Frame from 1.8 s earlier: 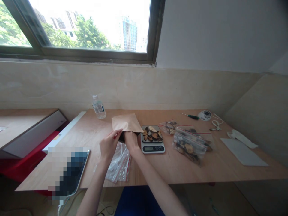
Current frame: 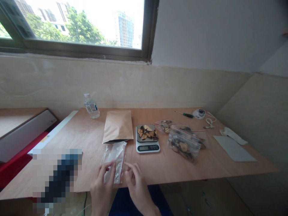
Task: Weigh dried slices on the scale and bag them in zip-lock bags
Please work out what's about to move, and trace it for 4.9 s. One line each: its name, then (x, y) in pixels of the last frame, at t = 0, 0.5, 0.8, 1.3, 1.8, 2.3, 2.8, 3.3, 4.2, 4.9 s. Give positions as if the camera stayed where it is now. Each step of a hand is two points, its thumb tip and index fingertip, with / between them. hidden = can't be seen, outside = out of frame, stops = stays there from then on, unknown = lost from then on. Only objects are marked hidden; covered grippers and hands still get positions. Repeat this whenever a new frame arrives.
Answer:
clear zip-lock bag: (112, 163) (136, 168) (142, 175) (130, 161) (132, 158) (137, 153) (137, 151) (133, 152) (135, 150) (135, 148)
bunch of dried slices: (147, 133) (147, 133) (147, 133) (147, 133) (147, 133) (149, 131) (140, 140) (142, 134) (141, 133) (141, 131)
left hand: (116, 170)/(115, 163) (136, 178)/(138, 164) (139, 174)/(141, 175) (124, 157)/(124, 159) (122, 152)/(124, 154) (128, 146)/(129, 147) (126, 147)/(128, 147) (122, 148)/(124, 149) (124, 145)/(127, 146) unknown
right hand: (128, 173)/(124, 165) (140, 168)/(138, 169) (141, 170)/(145, 174) (155, 140)/(155, 133) (151, 137)/(151, 132) (155, 131)/(153, 128) (142, 134)/(137, 134) (143, 137)/(142, 132) (145, 130)/(141, 126) (138, 129)/(139, 129)

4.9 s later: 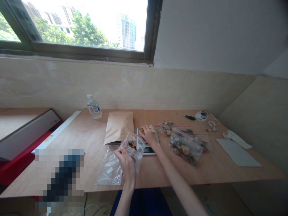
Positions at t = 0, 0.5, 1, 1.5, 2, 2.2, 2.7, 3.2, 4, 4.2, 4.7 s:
clear zip-lock bag: (136, 150) (136, 149) (137, 150) (138, 148) (143, 150) (145, 152) (146, 152) (147, 154) stops
bunch of dried slices: (142, 132) (138, 141) (136, 143) (136, 142) (144, 153) (146, 155) (147, 156) (148, 157) (144, 157) stops
right hand: (140, 131)/(140, 130) (136, 129)/(133, 129) (151, 130)/(149, 128) (146, 140)/(148, 131) (154, 145)/(148, 140) (156, 145)/(151, 143) (161, 145)/(157, 144) (163, 146)/(158, 147) (144, 147)/(143, 149) (147, 147)/(145, 149) (147, 149)/(146, 150)

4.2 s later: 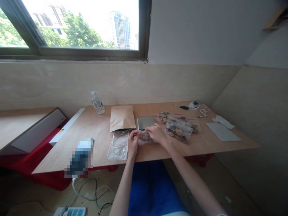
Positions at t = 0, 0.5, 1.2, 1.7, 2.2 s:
clear zip-lock bag: (145, 137) (146, 137) (148, 135) (148, 137) (174, 132)
bunch of dried slices: (144, 138) (146, 139) (148, 137) (148, 140) (176, 136)
left hand: (140, 133)/(140, 132) (139, 133)/(140, 132) (131, 131)/(135, 133) (136, 132)/(138, 135) (135, 132)/(140, 136)
right hand: (146, 130)/(145, 133) (146, 132)/(146, 134) (157, 130)/(155, 132) (157, 131)/(154, 134) (180, 124)/(177, 124)

